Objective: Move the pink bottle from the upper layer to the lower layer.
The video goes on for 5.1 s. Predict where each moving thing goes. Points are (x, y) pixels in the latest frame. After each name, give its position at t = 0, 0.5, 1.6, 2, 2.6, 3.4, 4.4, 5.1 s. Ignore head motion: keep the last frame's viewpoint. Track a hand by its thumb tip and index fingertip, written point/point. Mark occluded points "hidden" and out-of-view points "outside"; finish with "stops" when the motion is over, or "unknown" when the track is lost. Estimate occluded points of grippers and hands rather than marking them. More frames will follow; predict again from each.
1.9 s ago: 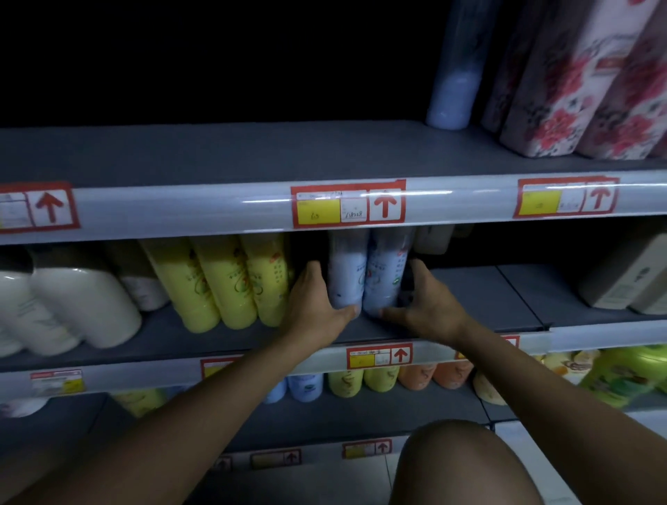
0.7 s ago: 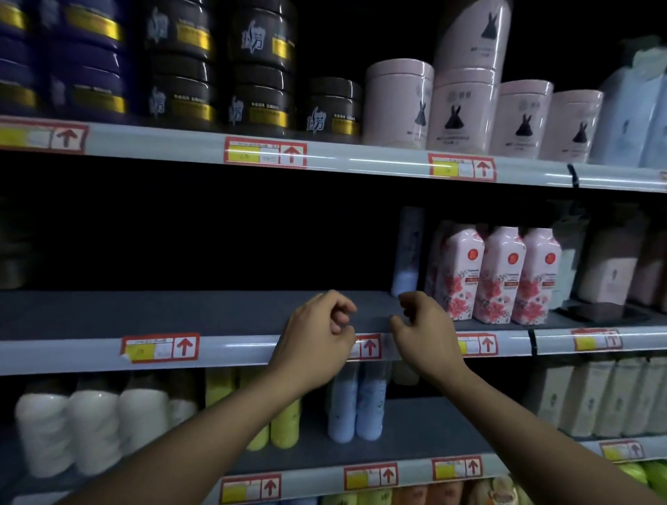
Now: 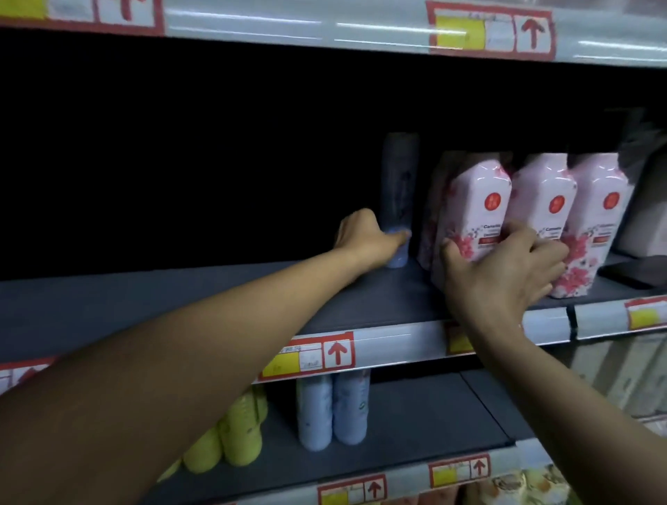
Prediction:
light blue cylindrical bottle: (398, 198) (396, 204) (573, 408) (511, 462) (440, 394) (419, 385) (408, 397) (408, 397)
pink floral pump bottle: (474, 217) (499, 250) outside outside (497, 421) (467, 386) (444, 377) (432, 363)
left hand: (405, 226)/(374, 228) (412, 232)/(371, 229) outside/(526, 397) outside/(477, 460) (459, 411)/(424, 396) (424, 402)/(393, 393) (418, 410)/(421, 399) (410, 417)/(414, 381)
right hand: (451, 242)/(505, 231) (445, 272)/(520, 262) outside outside (478, 444)/(518, 429) (450, 397)/(486, 382) (424, 411)/(448, 386) (411, 386)/(441, 384)

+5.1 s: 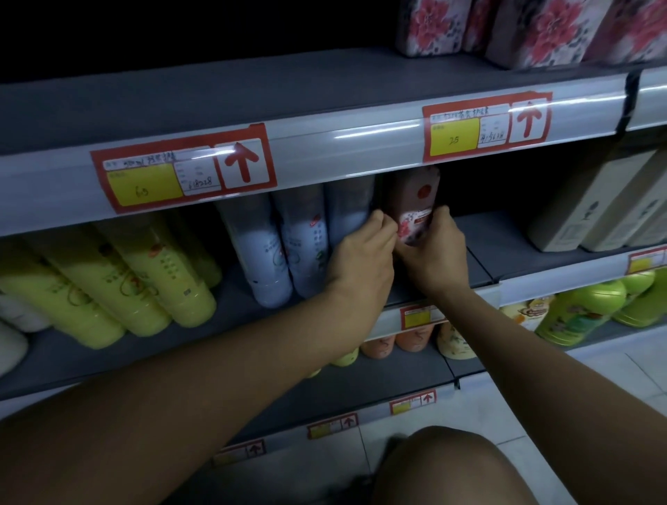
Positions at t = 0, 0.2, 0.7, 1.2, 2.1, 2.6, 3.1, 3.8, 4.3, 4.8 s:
pink floral pump bottle: (413, 208) (411, 209) (401, 209) (399, 211) (409, 212) stops
pink floral pump bottle: (544, 29) (544, 29) (544, 29) (544, 29) (544, 29) (544, 29) outside outside outside (480, 317)
pink floral pump bottle: (631, 26) (631, 26) (631, 26) (631, 26) (631, 26) (631, 26) outside outside outside (603, 322)
left hand: (382, 266)/(388, 229) (376, 266)/(381, 232) (377, 266)/(387, 233) (335, 378)/(347, 360) (400, 320)/(399, 312) outside outside outside outside (521, 372)/(475, 301)
right hand: (386, 235)/(421, 230) (383, 246)/(416, 230) (380, 245)/(412, 229) (381, 247)/(413, 235) (517, 227)/(527, 203) outside outside outside outside (529, 384)/(580, 301)

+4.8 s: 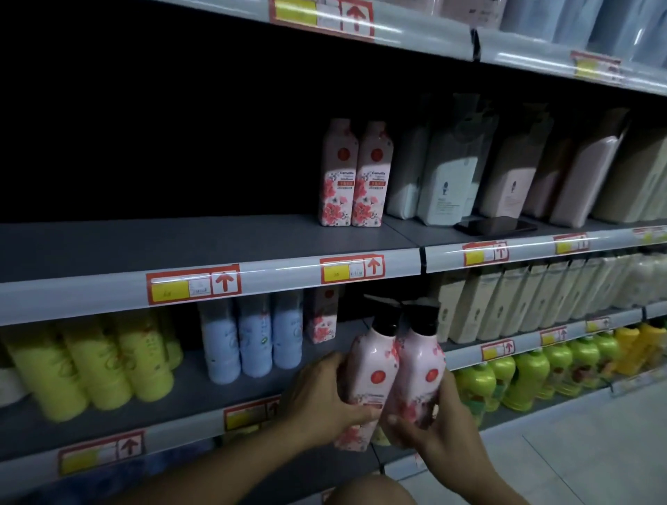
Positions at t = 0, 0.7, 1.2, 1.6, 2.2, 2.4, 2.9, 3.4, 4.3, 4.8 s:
pink floral pump bottle: (368, 383) (345, 324) (335, 317) stops
pink floral pump bottle: (417, 375) (382, 310) (365, 304) (362, 302) (358, 307) stops
pink floral pump bottle: (372, 175) (372, 175) (372, 175) (372, 175) (372, 175) (372, 175) (372, 175) (372, 175) (379, 179) (398, 181)
left hand: (381, 412)/(359, 369) (359, 337)/(332, 320) (342, 330)/(322, 322) (342, 330)/(324, 324) (339, 333)/(318, 316) (336, 335)/(317, 311) (310, 325)/(311, 305) (300, 275)/(307, 255) (345, 184)/(327, 188) (343, 202)/(320, 166)
right hand: (392, 425)/(416, 367) (359, 337)/(383, 304) (346, 329)/(369, 318) (346, 328)/(365, 316) (357, 328)/(360, 317) (366, 332)/(368, 316) (394, 316)/(391, 303) (394, 262)/(398, 245) (358, 198)/(378, 184) (362, 201)/(390, 184)

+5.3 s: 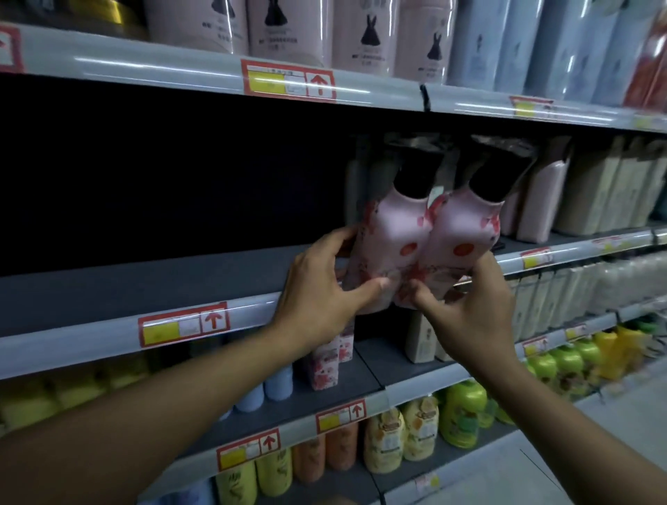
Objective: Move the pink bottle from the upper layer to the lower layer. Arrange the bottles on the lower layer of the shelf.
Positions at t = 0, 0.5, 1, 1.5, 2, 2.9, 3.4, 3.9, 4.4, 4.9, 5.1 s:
pink floral pump bottle: (389, 245) (398, 351) (377, 371) (363, 341) (361, 340) (357, 334) (355, 333) (355, 338) (356, 342) (356, 342) hidden
pink floral pump bottle: (455, 239) (450, 347) (414, 387) (399, 348) (395, 336) (385, 331) (381, 329) (381, 332) (380, 341) (380, 341) hidden
left hand: (389, 276)/(365, 223) (408, 383)/(382, 337) (388, 391)/(367, 363) (379, 352)/(350, 331) (379, 361)/(346, 347) (361, 354)/(357, 363) (362, 363)/(354, 358) (367, 387)/(362, 364) (264, 421)/(268, 393) (55, 468)/(63, 446) outside
right hand: (413, 283)/(441, 268) (425, 381)/(445, 362) (398, 410)/(416, 390) (387, 365)/(406, 352) (378, 353)/(404, 343) (372, 356)/(392, 340) (371, 359)/(388, 337) (368, 361)/(386, 339) (319, 402)/(327, 382) (149, 467)/(152, 443) outside

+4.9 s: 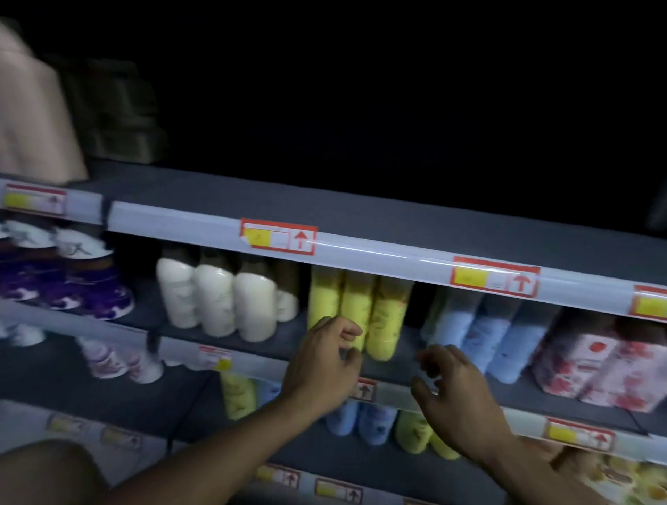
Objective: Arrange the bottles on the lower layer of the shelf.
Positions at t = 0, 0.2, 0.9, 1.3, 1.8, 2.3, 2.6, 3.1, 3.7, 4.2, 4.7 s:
left hand: (352, 350)/(360, 337) (284, 324)/(291, 318) (162, 281)/(142, 264) (178, 296)/(158, 261) (185, 304)/(169, 271) (183, 302)/(168, 274) (179, 301)/(171, 275) (174, 301)/(167, 276) (171, 257)/(164, 261) (207, 258)/(184, 272) (204, 258)/(181, 272)
right hand: (415, 385)/(414, 366) (323, 379)/(326, 365) (240, 338)/(268, 301) (217, 311)/(272, 292) (224, 312)/(271, 290) (233, 317)/(271, 295) (235, 315)/(274, 289) (236, 322)/(274, 295) (234, 331)/(274, 295) (236, 327)/(272, 296) (241, 320)/(272, 297)

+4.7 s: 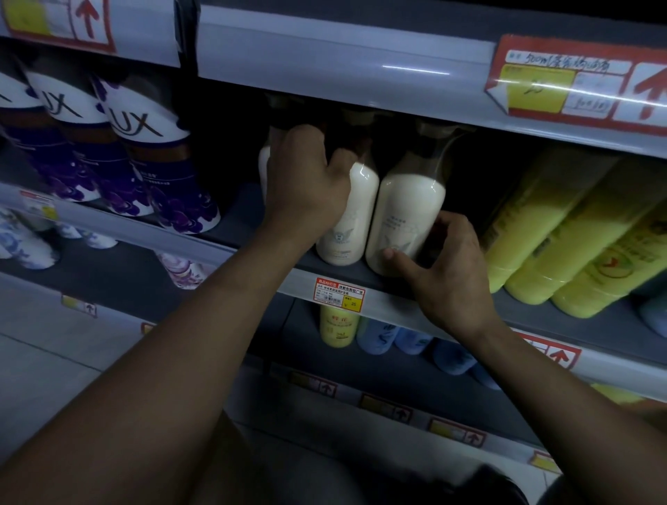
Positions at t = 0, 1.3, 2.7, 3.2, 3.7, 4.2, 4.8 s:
yellow cylindrical bottle: (534, 217) (519, 225) (511, 219) (502, 220) (508, 221) stops
yellow cylindrical bottle: (617, 260) (617, 260) (617, 260) (627, 245) (626, 245) (626, 245) (632, 247)
left hand: (340, 148)/(318, 170) (523, 275)/(488, 219) (524, 261)/(487, 221) (493, 260)/(479, 222) (506, 260)/(478, 220) (503, 261)/(480, 221) (503, 260)/(486, 226)
right hand: (388, 249)/(429, 217) (549, 290)/(594, 262) (544, 271)/(553, 272) (536, 268)/(541, 276) (533, 267)/(539, 280) (535, 269)/(540, 275) (540, 268)/(544, 277)

